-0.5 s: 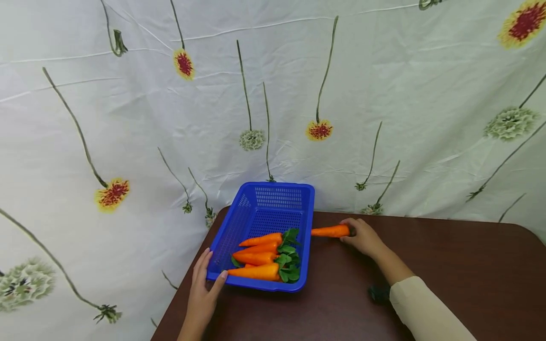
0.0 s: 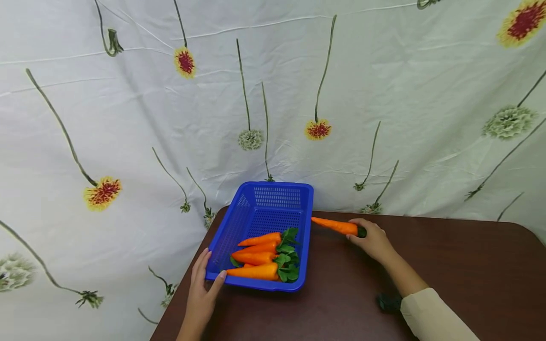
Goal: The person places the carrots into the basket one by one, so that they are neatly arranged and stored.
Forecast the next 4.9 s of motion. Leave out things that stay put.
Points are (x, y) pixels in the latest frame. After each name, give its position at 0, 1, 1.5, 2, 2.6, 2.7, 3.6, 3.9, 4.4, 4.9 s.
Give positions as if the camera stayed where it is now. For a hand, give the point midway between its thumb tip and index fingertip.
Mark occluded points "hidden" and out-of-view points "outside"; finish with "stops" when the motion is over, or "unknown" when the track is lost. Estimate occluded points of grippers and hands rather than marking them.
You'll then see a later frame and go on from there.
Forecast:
orange toy carrot with green leaves: (341, 227) (340, 231) (320, 239) (296, 246) (270, 250) (268, 251) (255, 258) stops
right hand: (337, 228) (338, 232) (320, 239) (296, 246) (271, 250) (269, 250) (262, 246) (265, 246) (277, 242) (310, 232)

